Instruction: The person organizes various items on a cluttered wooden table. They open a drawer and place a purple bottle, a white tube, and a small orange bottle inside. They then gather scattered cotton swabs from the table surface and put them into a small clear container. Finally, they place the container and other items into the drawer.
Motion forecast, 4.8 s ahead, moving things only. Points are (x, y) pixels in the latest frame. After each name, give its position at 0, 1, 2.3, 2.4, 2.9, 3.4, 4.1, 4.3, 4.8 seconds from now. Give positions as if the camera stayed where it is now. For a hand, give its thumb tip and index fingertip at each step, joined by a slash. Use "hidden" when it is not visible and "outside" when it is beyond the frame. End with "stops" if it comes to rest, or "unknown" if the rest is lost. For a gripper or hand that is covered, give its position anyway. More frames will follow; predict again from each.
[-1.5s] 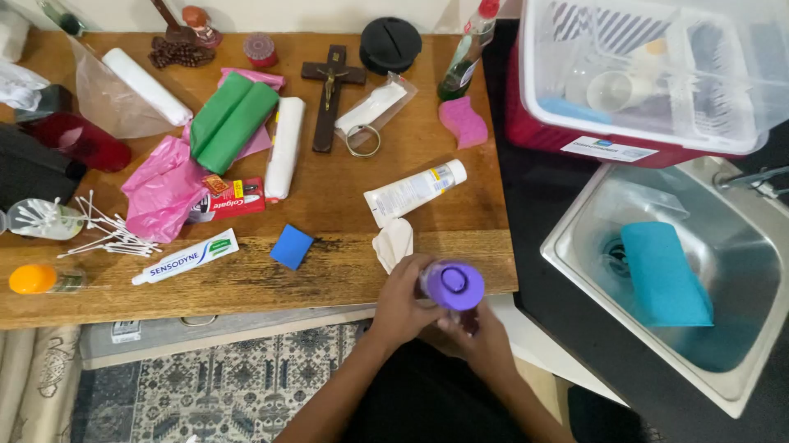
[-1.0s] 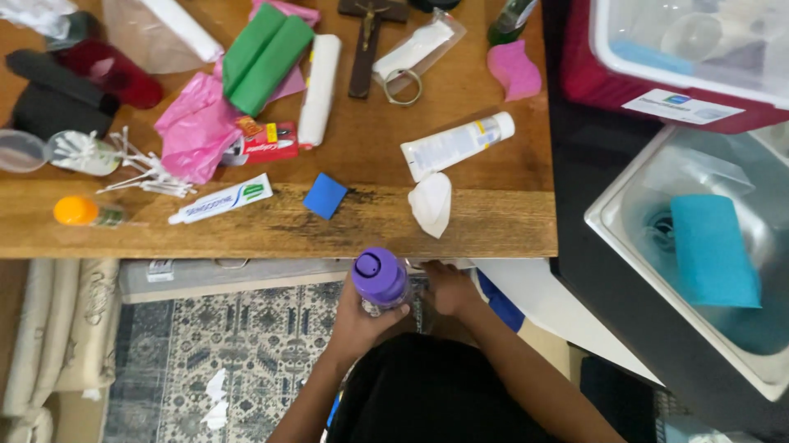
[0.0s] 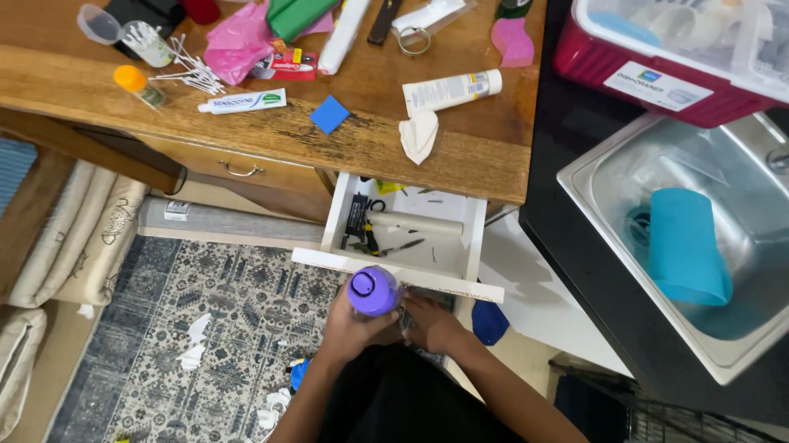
purple spray can: (375, 293) (528, 169) (544, 127) stops
white drawer with wooden front: (402, 240) (415, 256) stops
white tissue: (418, 135) (418, 135) (490, 225) (492, 222) (485, 245) (561, 193) (575, 188) stops
white tube with yellow marking: (451, 91) (451, 91) (451, 91) (451, 91) (451, 91) (451, 91) (470, 127) (433, 232) (430, 266)
left hand: (396, 315)/(379, 279) (482, 200)/(497, 141) (473, 221)/(472, 219) (475, 219)/(471, 216) (448, 238)/(471, 239) (448, 184)/(443, 169) (449, 165)/(442, 120) (401, 259)/(412, 217) (403, 283)/(421, 254)
right hand: (406, 335)/(403, 297) (496, 174)/(521, 165) (491, 243)/(490, 231) (493, 238)/(491, 226) (502, 242)/(493, 237) (565, 204)/(577, 198) (522, 284)/(517, 289) (484, 257)/(497, 235) (444, 282)/(451, 260)

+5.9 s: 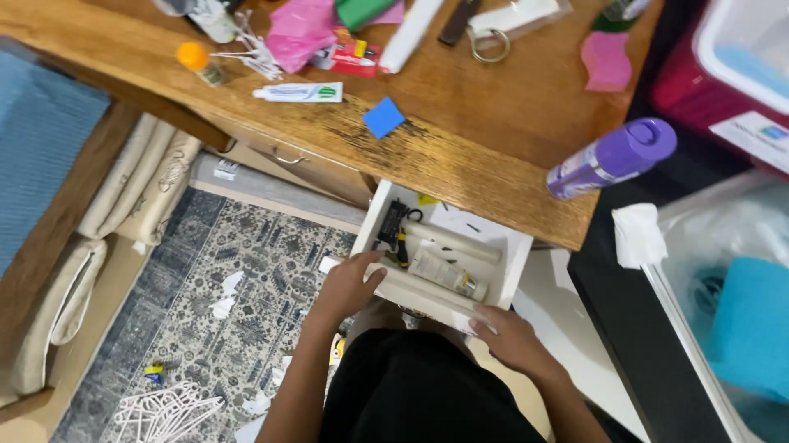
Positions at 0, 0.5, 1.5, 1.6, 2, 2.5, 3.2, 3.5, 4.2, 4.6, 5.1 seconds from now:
small blue square: (383, 118) (383, 118) (372, 197) (399, 226) (441, 232) (410, 211) stops
Sensodyne toothpaste tube: (300, 92) (300, 92) (300, 92) (300, 92) (300, 92) (300, 92) (340, 162) (378, 222) (429, 276) (436, 279) (452, 290)
left hand: (384, 271)/(379, 254) (321, 214)/(321, 190) (310, 183)/(320, 168) (321, 192)/(329, 179) (342, 227)/(348, 216) (293, 168)/(297, 158) (306, 175)/(313, 163) (348, 227)/(354, 204) (403, 268)/(404, 265) (407, 272)/(407, 270) (259, 151)/(247, 138)
right hand: (473, 323)/(477, 310) (403, 184)/(414, 162) (343, 202)/(373, 174) (380, 223)/(398, 216) (441, 231)/(444, 231) (407, 256)/(409, 255) (374, 203)/(376, 199) (407, 231)/(409, 219) (445, 282)/(447, 270) (453, 295)/(454, 281) (420, 260)/(421, 246)

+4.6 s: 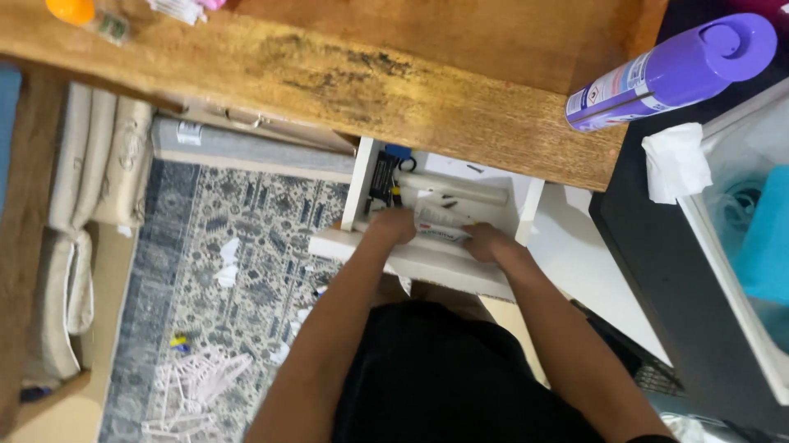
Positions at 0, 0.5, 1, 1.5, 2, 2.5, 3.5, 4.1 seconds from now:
Sensodyne toothpaste tube: (441, 233) (464, 222) stops
small bottle with orange cap: (88, 16) (88, 16) (128, 47) (334, 209) (460, 369) outside outside outside
left hand: (409, 232)/(408, 229) (198, 128)/(178, 112) (154, 46)/(118, 24) (331, 240)/(338, 193) (430, 353)/(466, 333) outside outside outside
right hand: (463, 248)/(461, 231) (425, 226)/(423, 207) (311, 207)/(323, 197) (325, 224)/(355, 193) (448, 370)/(478, 360) outside outside outside

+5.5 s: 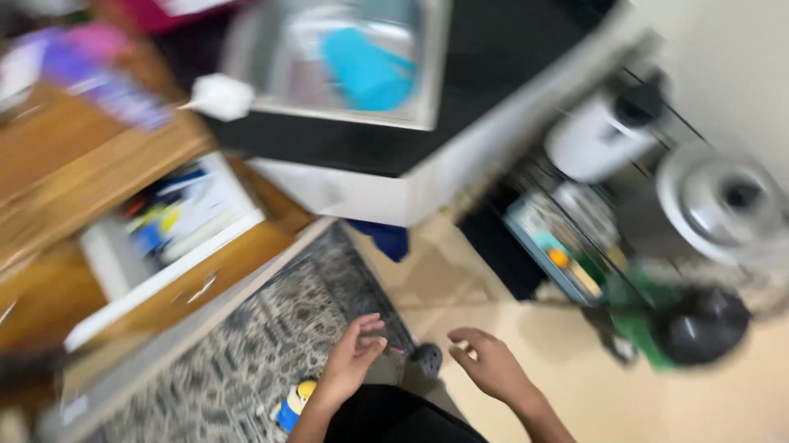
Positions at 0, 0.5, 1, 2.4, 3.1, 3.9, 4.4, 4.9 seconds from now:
left hand: (382, 342)/(378, 318) (199, 429)/(184, 409) outside outside outside outside outside outside
right hand: (454, 349)/(453, 337) (260, 410)/(259, 388) (69, 426)/(81, 406) outside outside outside outside outside

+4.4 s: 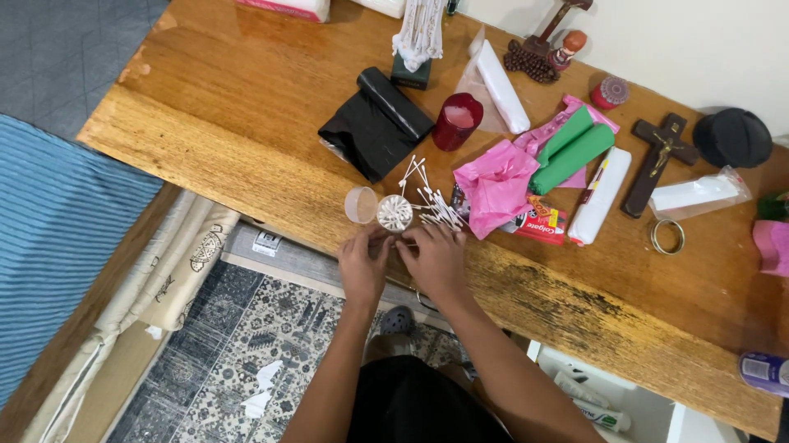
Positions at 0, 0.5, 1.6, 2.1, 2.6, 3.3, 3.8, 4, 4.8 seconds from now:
clear cotton swab container with flip lid: (394, 214) (378, 211) (392, 216) (407, 238) (420, 243) (420, 247) (420, 239) (420, 239) (420, 247)
left hand: (391, 241)/(381, 229) (402, 235)/(355, 219) (406, 227)/(384, 198) (427, 246)/(397, 213) (433, 245)/(413, 216) (430, 244)/(412, 220) (425, 237)/(409, 214) (434, 240)/(414, 215) (432, 250)/(411, 222)
right hand: (398, 245)/(408, 239) (421, 251)/(423, 249) (424, 221)/(419, 204) (425, 248)/(421, 221) (432, 260)/(434, 223) (421, 262)/(424, 231) (420, 258)/(423, 240) (417, 266)/(414, 242) (426, 256)/(425, 244)

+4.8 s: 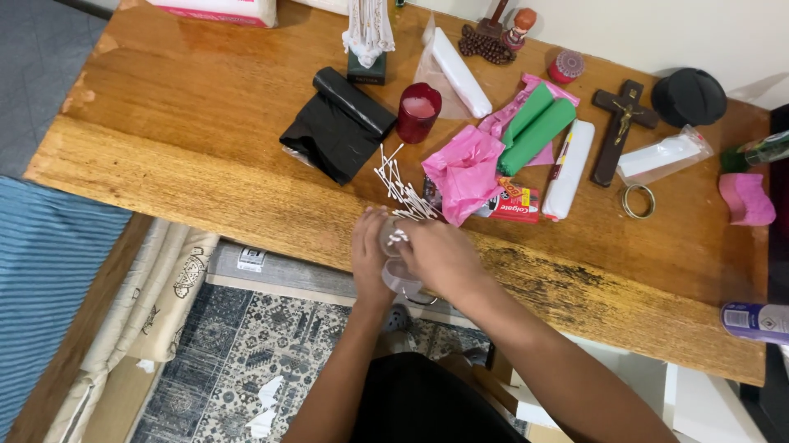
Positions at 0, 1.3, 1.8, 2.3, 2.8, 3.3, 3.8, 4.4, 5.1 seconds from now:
clear cotton swab container with flip lid: (397, 239) (380, 236) (383, 235) (376, 232) (393, 227) (405, 228) (403, 231) (390, 228) (387, 229)
bunch of white cotton swabs: (411, 199) (408, 207) (403, 210) (409, 218) (424, 194) (404, 203) (399, 202) (390, 210) (379, 214)
left hand: (410, 240)/(385, 214) (408, 247)/(368, 215) (402, 244)/(368, 218) (400, 239)/(365, 217) (407, 243)/(379, 206) (419, 243)/(391, 205) (416, 241)/(389, 208) (403, 244)/(375, 208) (407, 242)/(375, 208)
right hand: (402, 246)/(401, 234) (412, 229)/(430, 198) (420, 226)/(426, 214) (424, 229)/(431, 217) (421, 200)/(424, 200) (403, 210)/(405, 204) (401, 218)/(409, 194) (400, 225)/(403, 199) (395, 232)/(391, 216)

